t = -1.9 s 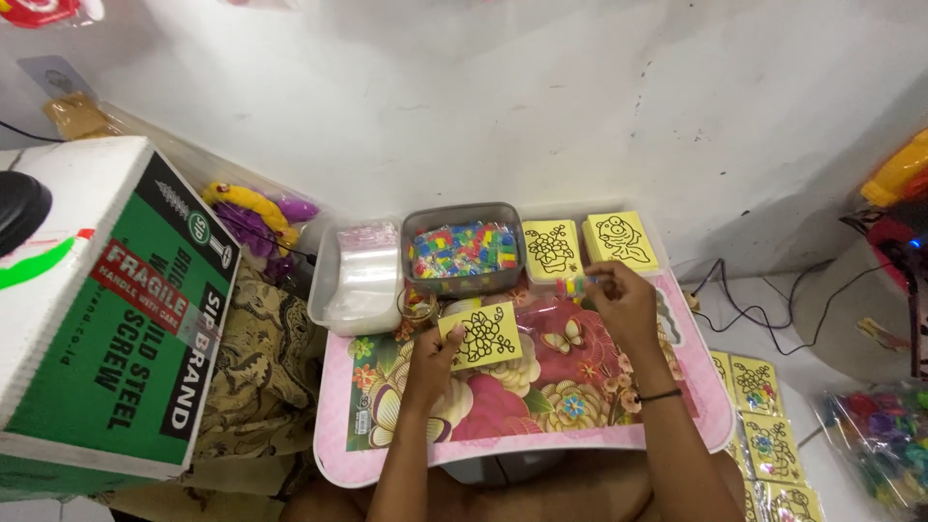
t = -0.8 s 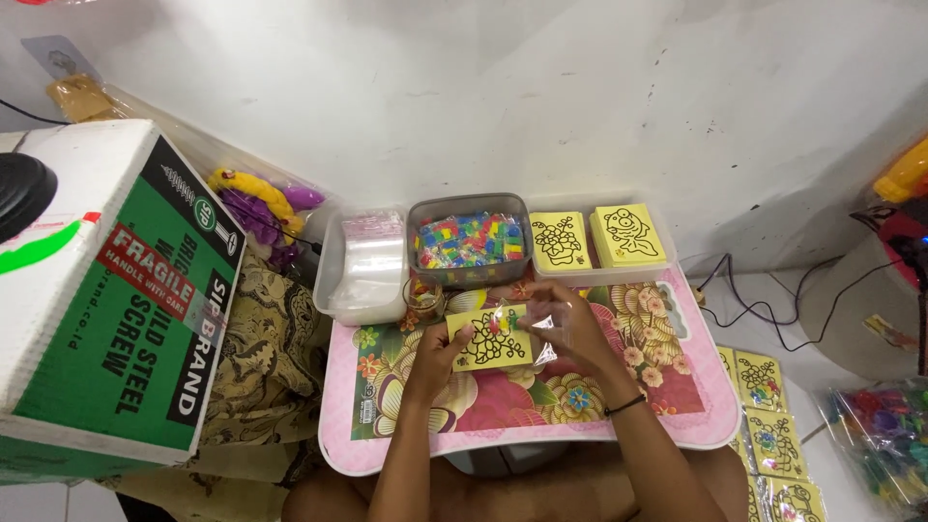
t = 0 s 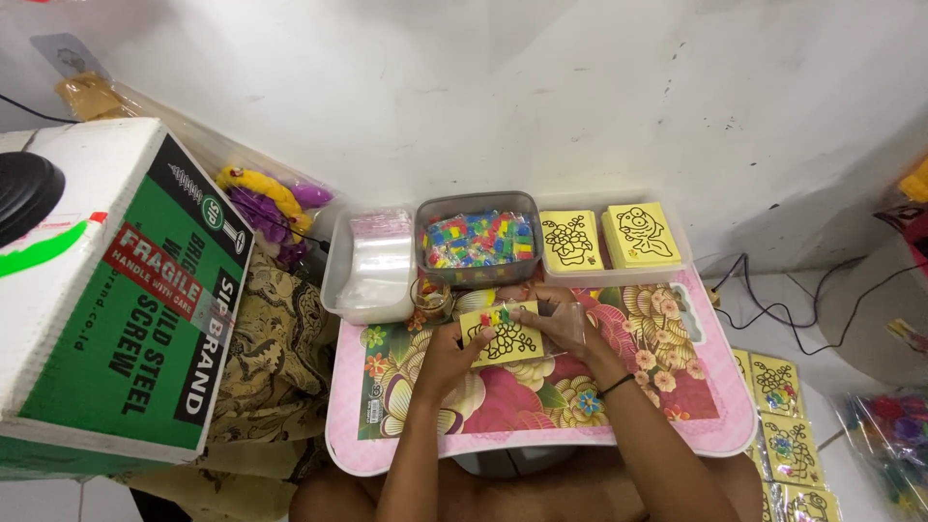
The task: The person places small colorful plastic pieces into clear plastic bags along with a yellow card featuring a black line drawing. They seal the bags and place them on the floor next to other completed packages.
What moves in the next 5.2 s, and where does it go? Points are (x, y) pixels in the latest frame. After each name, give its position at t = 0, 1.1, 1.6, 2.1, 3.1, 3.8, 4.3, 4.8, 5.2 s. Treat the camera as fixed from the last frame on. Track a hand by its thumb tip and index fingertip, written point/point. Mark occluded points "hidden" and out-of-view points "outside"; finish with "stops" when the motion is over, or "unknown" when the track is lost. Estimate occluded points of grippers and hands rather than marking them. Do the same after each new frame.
small packet of colorful pieces: (497, 316) (498, 319) (492, 323) (490, 325) (493, 325) (489, 326) (475, 320) stops
left hand: (487, 337)/(491, 340) (491, 338)/(490, 350) (494, 340)/(487, 354) (491, 340)/(489, 355) (490, 342)/(491, 350) (489, 344)/(492, 350) (476, 334)/(485, 332) stops
right hand: (512, 321)/(524, 324) (521, 321)/(522, 318) (515, 331)/(514, 326) (509, 329)/(516, 328) (518, 329)/(520, 327) (518, 326)/(523, 327) (567, 283)/(553, 291) (557, 294)/(549, 305) (556, 287)/(544, 302)

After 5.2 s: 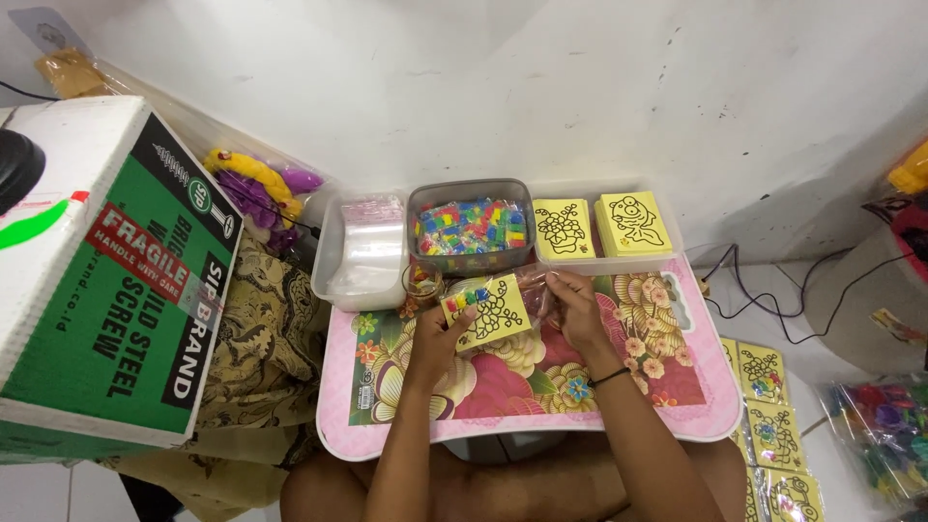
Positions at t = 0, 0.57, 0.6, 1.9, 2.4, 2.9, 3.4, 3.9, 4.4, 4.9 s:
thin wooden stick: hidden hidden hidden hidden hidden hidden (491, 252) (580, 279) (577, 282) hidden
right hand: (551, 270)/(539, 286) (551, 266)/(536, 286) (550, 266)/(537, 289) (446, 277)/(439, 270) (416, 277)/(426, 268) (418, 286)/(422, 281) (490, 249)/(493, 245) (575, 279)/(585, 282) (576, 291)/(582, 281) (587, 286)/(590, 286)

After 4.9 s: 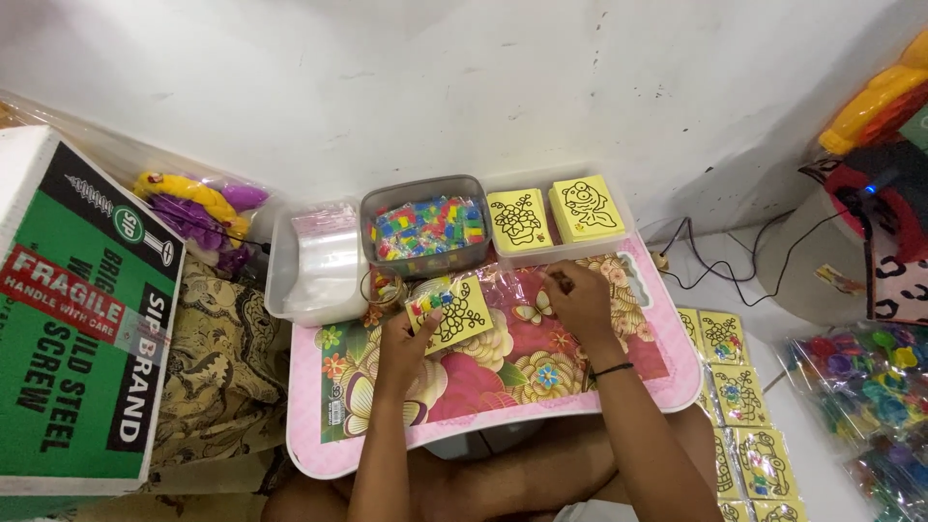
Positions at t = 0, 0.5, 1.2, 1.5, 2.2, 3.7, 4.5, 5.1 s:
thin wooden stick: hidden hidden hidden hidden hidden (547, 271) (526, 269) (514, 283)
right hand: (542, 278)/(545, 277) (543, 279)/(544, 277) (542, 277)/(545, 275) (542, 276)/(545, 274) (538, 297)/(526, 278) (550, 272)/(552, 275) (531, 280)/(539, 257) (532, 276)/(536, 266)

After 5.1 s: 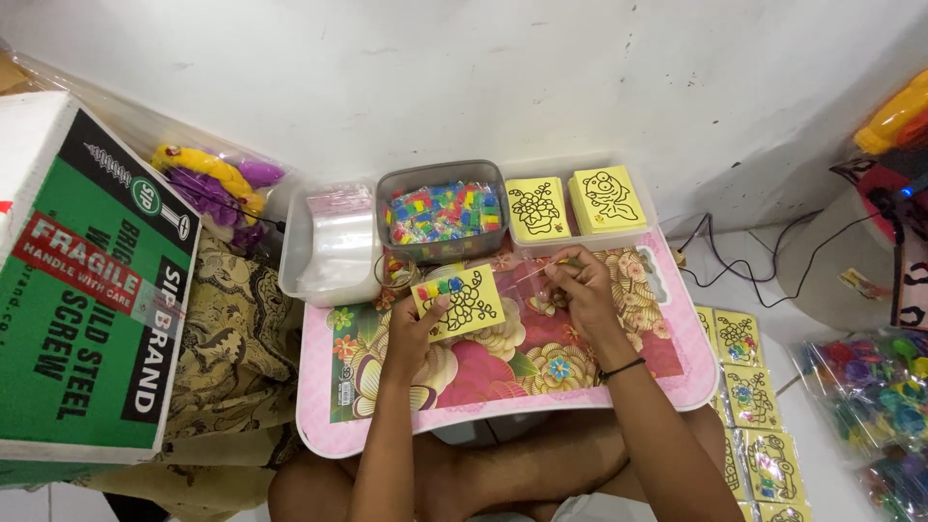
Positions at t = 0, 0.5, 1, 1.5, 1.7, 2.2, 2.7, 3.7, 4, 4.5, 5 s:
clear plastic bag with yellow flower card: (461, 303) (459, 304) (471, 305) (479, 313) (477, 311) (475, 309) (476, 309) (468, 304) (459, 292) (494, 287) (499, 315)
small packet of colorful pieces: (439, 287) (436, 289) (450, 292) (458, 297) (456, 296) (454, 295) (455, 295) (446, 291) (438, 281) (479, 293) (490, 327)
thin wooden stick: (531, 274) (513, 285) hidden hidden hidden hidden hidden hidden hidden hidden hidden
left hand: (443, 298)/(449, 302) (441, 301)/(445, 305) (457, 308)/(459, 305) (468, 318)/(468, 313) (465, 319)/(464, 315) (464, 316)/(462, 313) (466, 316)/(462, 317) (457, 309)/(453, 310) (450, 295)/(449, 295) (452, 302)/(463, 320) (469, 317)/(471, 314)
right hand: (550, 267)/(554, 258) (530, 286)/(532, 281) (507, 307)/(509, 297) (507, 317)/(511, 309) (507, 310)/(510, 301) (508, 307)/(507, 300) (510, 310)/(504, 305) (560, 254)/(530, 290) (526, 283)/(528, 317) (527, 277)/(532, 285) (518, 283)/(521, 292)

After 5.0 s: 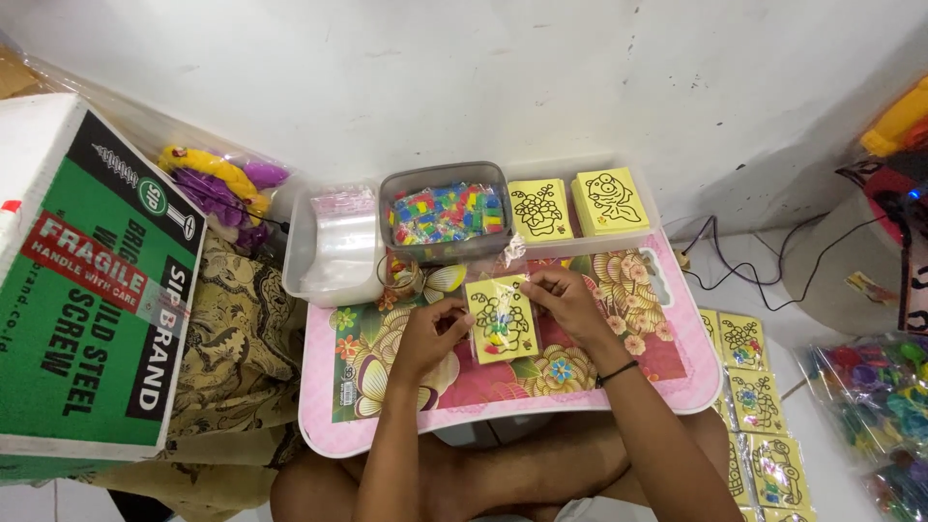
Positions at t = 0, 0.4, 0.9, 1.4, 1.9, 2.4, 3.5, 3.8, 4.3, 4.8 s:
left hand: (472, 318)/(474, 315) (468, 315)/(469, 314) (463, 309)/(456, 290) (456, 303)/(446, 289) stops
right hand: (521, 285)/(524, 294) (520, 292)/(515, 292) (521, 297)/(515, 293) (524, 312)/(512, 278) (510, 310)/(508, 281) (510, 305)/(509, 270) (512, 336)/(502, 254) (515, 335)/(500, 254) (517, 337)/(495, 260) (504, 321)/(508, 252)

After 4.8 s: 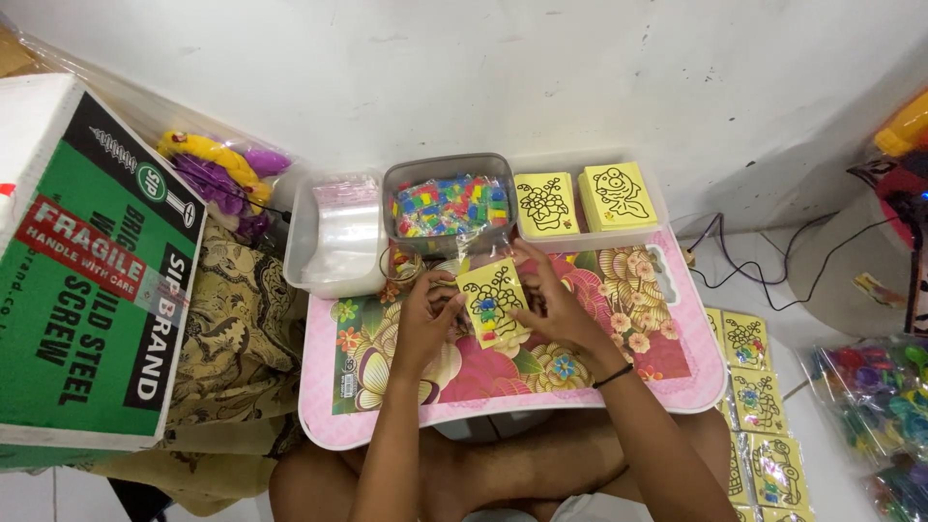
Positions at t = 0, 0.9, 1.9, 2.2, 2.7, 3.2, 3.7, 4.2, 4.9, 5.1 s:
clear plastic bag with yellow flower card: (494, 302) (497, 319) (498, 322) (494, 320) (498, 316) stops
small packet of colorful pieces: (487, 313) (486, 329) (484, 332) (480, 329) (486, 325) (483, 318) (482, 316) (483, 311) stops
left hand: (462, 296)/(454, 280) (463, 302)/(467, 277) (461, 291)/(466, 294) (455, 288)/(463, 296) (457, 290)/(465, 284) (463, 294)/(466, 291) (476, 310)/(457, 264) (497, 318)/(470, 271) (482, 299)/(480, 285) (481, 300)/(478, 285)
right hand: (509, 316)/(515, 245) (524, 287)/(516, 261) (518, 284)/(508, 273) (517, 288)/(516, 284) (523, 282)/(518, 282) (523, 285)/(521, 265) (521, 286)/(521, 257) (519, 289)/(518, 260) (519, 290)/(513, 268) (522, 288)/(520, 270)

